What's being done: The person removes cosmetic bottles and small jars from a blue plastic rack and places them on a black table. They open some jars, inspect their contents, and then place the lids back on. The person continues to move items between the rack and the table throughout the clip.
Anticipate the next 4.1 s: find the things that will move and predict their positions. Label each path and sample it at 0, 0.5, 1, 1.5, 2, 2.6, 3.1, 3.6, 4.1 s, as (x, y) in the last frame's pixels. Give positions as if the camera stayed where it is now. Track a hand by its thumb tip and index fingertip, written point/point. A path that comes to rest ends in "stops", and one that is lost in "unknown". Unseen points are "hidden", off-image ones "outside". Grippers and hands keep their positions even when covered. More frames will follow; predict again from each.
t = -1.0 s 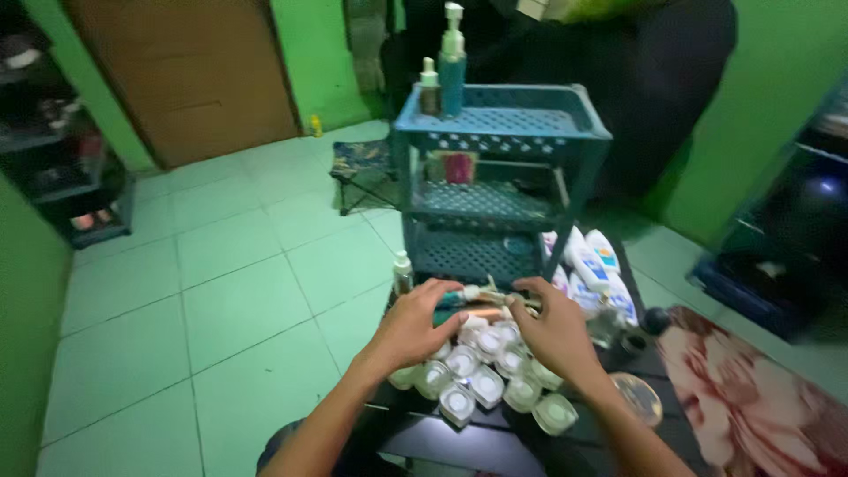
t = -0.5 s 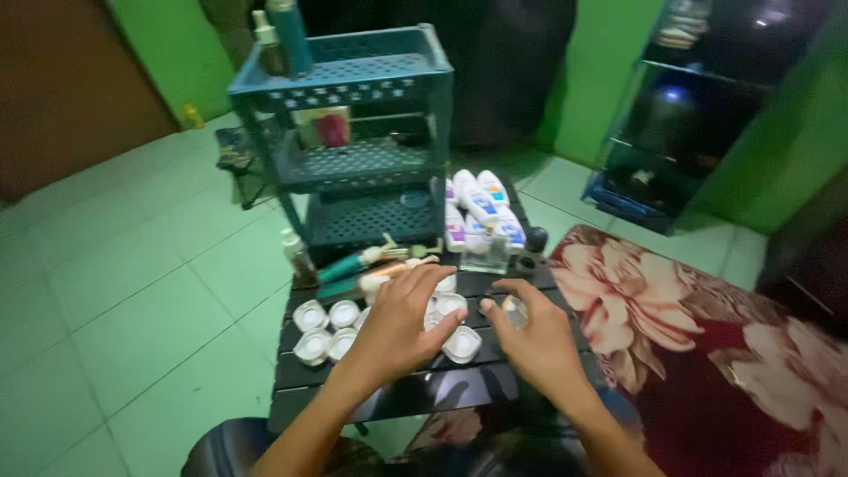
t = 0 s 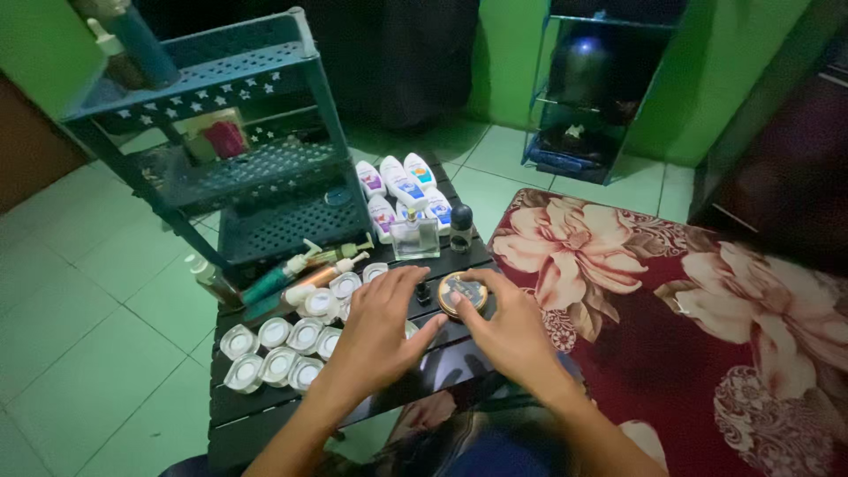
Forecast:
teal pump bottle with white pump: (139, 42) (139, 42) (139, 42) (139, 42) (139, 42) (138, 4) outside (285, 209) (395, 247)
left hand: (442, 323)/(423, 270) (391, 323)/(368, 272) (294, 338)/(266, 287) (267, 333)/(223, 290) (158, 98)/(80, 42) (159, 11)/outside outside (282, 211)/(201, 142) (368, 247)/(350, 208)
right hand: (455, 299)/(468, 278) (411, 298)/(424, 274) (340, 311)/(353, 286) (309, 306)/(319, 278) (220, 134)/(220, 94) (223, 90)/(216, 46) (215, 72)/(211, 9) (293, 236)/(281, 183) (398, 266)/(394, 230)

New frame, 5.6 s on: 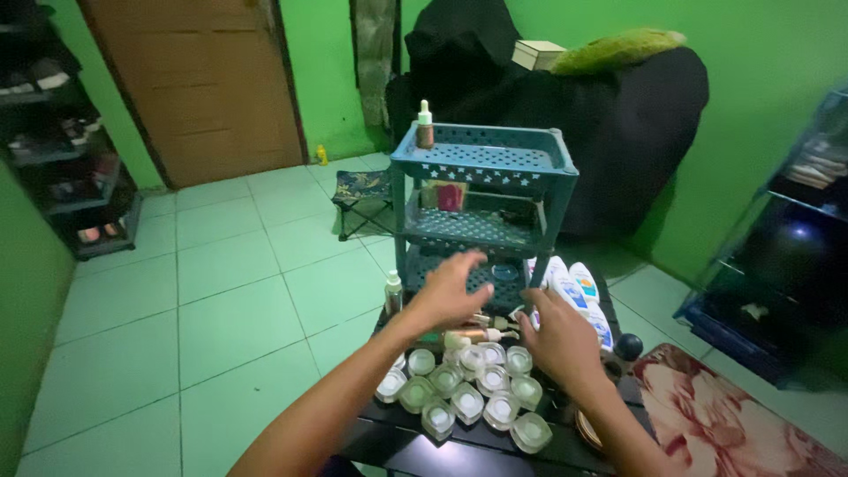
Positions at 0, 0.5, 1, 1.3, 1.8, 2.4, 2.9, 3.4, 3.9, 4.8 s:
small brown dropper bottle with white cap: (424, 130) (423, 120) (420, 130) (428, 121) (446, 215) (433, 325) (375, 317) (383, 323) stops
left hand: (491, 290)/(482, 257) (428, 107)/(420, 105) (423, 113)/(421, 111) (433, 103)/(429, 107) (454, 196)/(454, 174) (439, 329)/(438, 300) (379, 318)/(377, 303) (388, 327)/(385, 312) (403, 330)/(394, 304) (470, 377)/(464, 344)
right hand: (520, 315)/(525, 296) (481, 252)/(486, 236) (485, 257)/(491, 237) (483, 258)/(493, 240) (472, 279)/(480, 249) (434, 351)/(435, 329) (439, 347)/(443, 325) (457, 347)/(461, 329) (496, 345)/(501, 328) (492, 401)/(493, 370)

